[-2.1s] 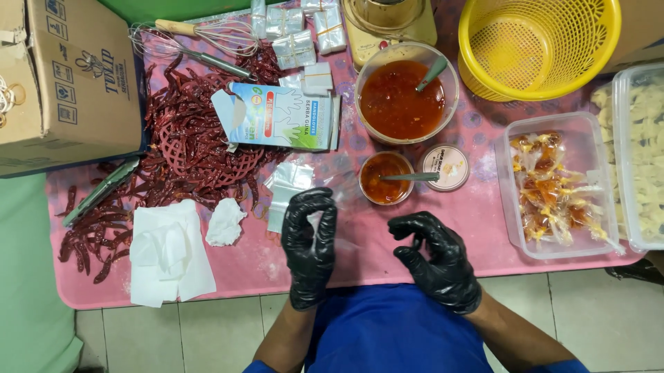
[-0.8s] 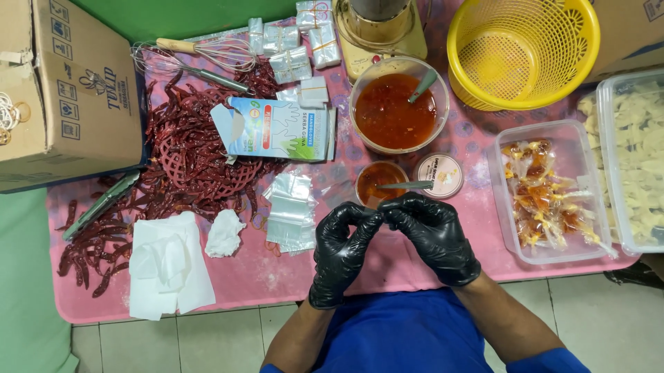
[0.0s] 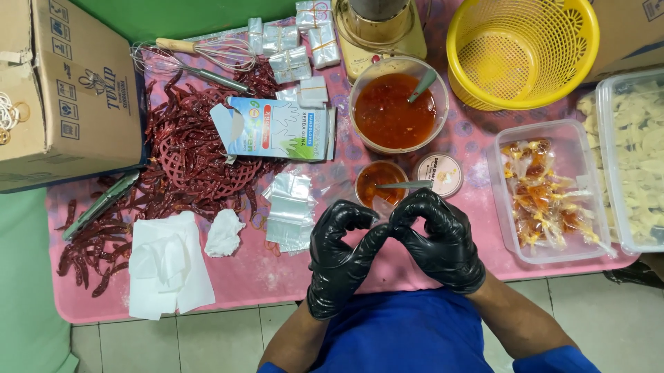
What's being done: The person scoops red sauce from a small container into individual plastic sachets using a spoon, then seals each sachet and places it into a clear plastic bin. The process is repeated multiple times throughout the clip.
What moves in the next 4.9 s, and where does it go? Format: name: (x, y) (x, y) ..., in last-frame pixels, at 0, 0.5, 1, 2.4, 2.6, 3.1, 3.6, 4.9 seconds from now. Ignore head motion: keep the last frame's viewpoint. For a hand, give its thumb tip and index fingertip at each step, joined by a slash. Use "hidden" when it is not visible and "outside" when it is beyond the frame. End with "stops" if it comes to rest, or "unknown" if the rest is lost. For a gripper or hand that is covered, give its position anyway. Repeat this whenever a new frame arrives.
small clear plastic sachet: (381, 210) (386, 196) (371, 190) (390, 230) (386, 225) (377, 209) (373, 208) (372, 199)
left hand: (391, 224)/(374, 218) (388, 219)/(382, 212) (380, 213)/(377, 214) (396, 247)/(379, 203) (374, 215)/(360, 198) (385, 223)/(368, 207) (368, 219)/(363, 225) (366, 210)/(366, 217)
right hand: (383, 222)/(391, 218) (412, 205)/(410, 205) (391, 213)/(397, 197) (408, 221)/(400, 213) (398, 226)/(395, 206) (391, 213)/(392, 210) (391, 221)/(389, 199) (399, 231)/(390, 217)

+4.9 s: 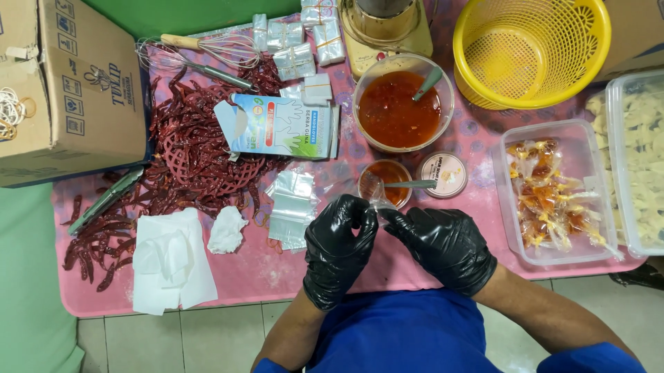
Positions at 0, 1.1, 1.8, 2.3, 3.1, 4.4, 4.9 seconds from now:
small clear plastic sachet: (376, 198) (377, 228) (369, 226) (356, 218) (338, 208) (333, 205) (349, 202)
long metal spoon: (408, 184) (408, 184) (408, 184) (399, 189) (412, 189) (419, 183) (440, 181)
left hand: (369, 208)/(369, 216) (391, 222)/(386, 199) (385, 230)/(377, 206) (375, 201)/(362, 196) (368, 196)/(341, 187) (365, 183)/(349, 183) (382, 180)/(361, 180)
right hand: (402, 230)/(393, 215) (395, 246)/(397, 221) (386, 249)/(376, 235) (399, 188)/(395, 179) (445, 180)/(435, 182) (457, 171)/(447, 172) (481, 168)/(470, 165)

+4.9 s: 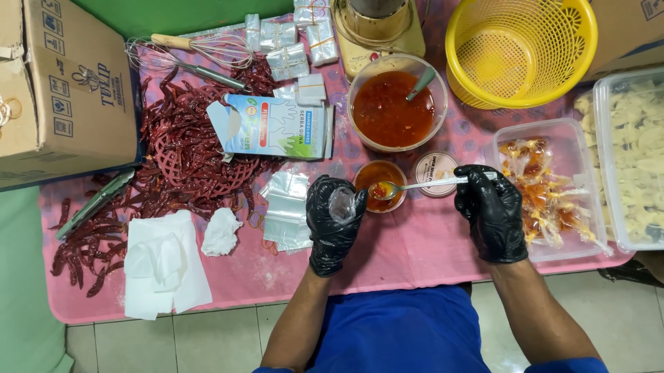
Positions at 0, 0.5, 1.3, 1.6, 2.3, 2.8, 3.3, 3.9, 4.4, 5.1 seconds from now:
small clear plastic sachet: (343, 205) (363, 197) (359, 197) (341, 199) (337, 198) (335, 199) (356, 201) (356, 205) (342, 204) (357, 210)
long metal spoon: (433, 183) (447, 190) (401, 224) (445, 194) (415, 188) (423, 187) (440, 192) (392, 226) (434, 189) (405, 181)
left hand: (376, 183)/(355, 184) (374, 188)/(367, 183) (377, 181)/(363, 184) (367, 180)/(354, 185) (361, 180)/(349, 184) (361, 179)/(350, 184) (368, 181)/(363, 184) (367, 184)/(357, 184) (360, 185)/(346, 187) (381, 186)/(356, 184)
right hand: (473, 170)/(462, 167) (500, 175)/(480, 177) (424, 236)/(410, 235) (496, 192)/(484, 195) (450, 181)/(438, 179) (462, 179)/(451, 173) (490, 179)/(474, 177) (409, 238)/(400, 229) (476, 190)/(460, 192) (365, 236)/(382, 212)

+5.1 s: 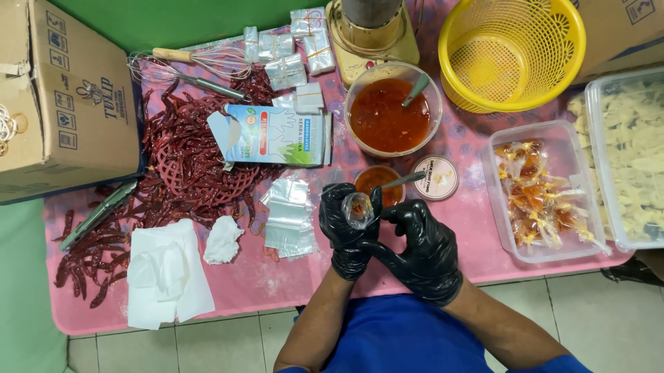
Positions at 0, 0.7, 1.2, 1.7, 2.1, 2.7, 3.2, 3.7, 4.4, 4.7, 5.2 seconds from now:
small clear plastic sachet: (358, 210) (387, 195) (392, 192) (384, 188) (389, 195) (383, 197) (391, 202) (381, 201) (385, 196) (388, 198) (381, 194)
left hand: (381, 186)/(356, 185) (386, 208)/(376, 194) (396, 200)/(387, 181) (381, 193)/(379, 194) (385, 205)/(378, 190) (383, 204)/(377, 188) (390, 206)/(381, 197) (384, 199)/(373, 186) (388, 203)/(375, 203) (384, 202)/(379, 208) (392, 205)/(375, 205)
right hand: (366, 236)/(383, 212) (402, 186)/(400, 186) (404, 182)/(398, 184) (392, 208)/(399, 194) (399, 192)/(404, 185) (382, 218)/(400, 151) (389, 194)/(392, 192) (387, 201)/(390, 193) (386, 180)/(391, 172) (377, 201)/(379, 195) (393, 178)/(395, 181)

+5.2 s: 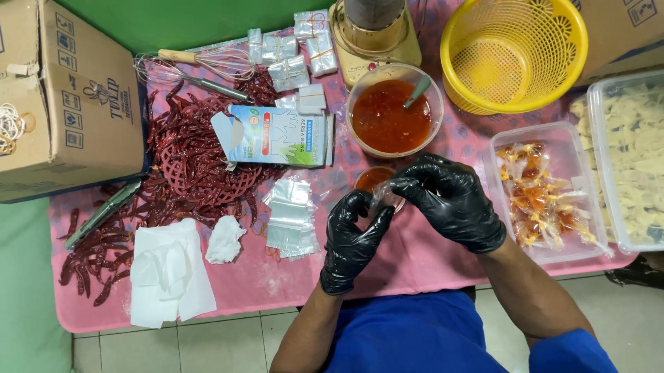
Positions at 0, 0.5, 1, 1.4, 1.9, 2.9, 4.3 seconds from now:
small clear plastic sachet: (382, 195) (375, 194) (374, 201) (381, 196) (386, 192) (389, 192) (394, 210)
left hand: (393, 206)/(376, 206) (368, 197)/(365, 194) (388, 199)/(381, 189) (380, 200)/(371, 188) (396, 190)/(387, 175) (388, 204)/(388, 190) (374, 213)/(370, 195)
right hand: (394, 179)/(396, 182) (389, 195)/(394, 162) (386, 182)/(388, 190) (390, 178)/(392, 179) (389, 173)/(390, 177) (388, 184)/(390, 199) (406, 194)/(399, 193)

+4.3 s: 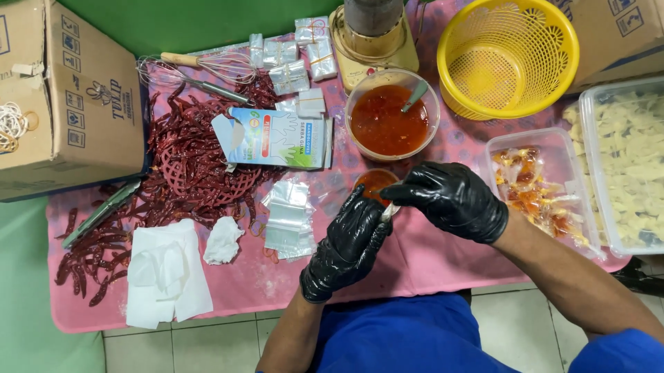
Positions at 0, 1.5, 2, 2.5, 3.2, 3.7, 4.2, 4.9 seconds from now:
small clear plastic sachet: (389, 212) (393, 210) (379, 202) (377, 198) (370, 208) (374, 215) (377, 218) (377, 229)
left hand: (370, 215)/(366, 197) (381, 221)/(383, 215) (371, 194)/(359, 197) (363, 192)/(351, 197) (377, 209)/(370, 211) (380, 220)/(370, 212) (376, 216)/(367, 208) (372, 219)/(368, 212)
right hand: (401, 196)/(394, 196) (403, 194)/(400, 188) (381, 203)/(380, 193) (368, 215)/(374, 215) (394, 226)/(381, 212) (381, 211)/(384, 212) (396, 204)/(390, 215) (380, 217)/(380, 211)

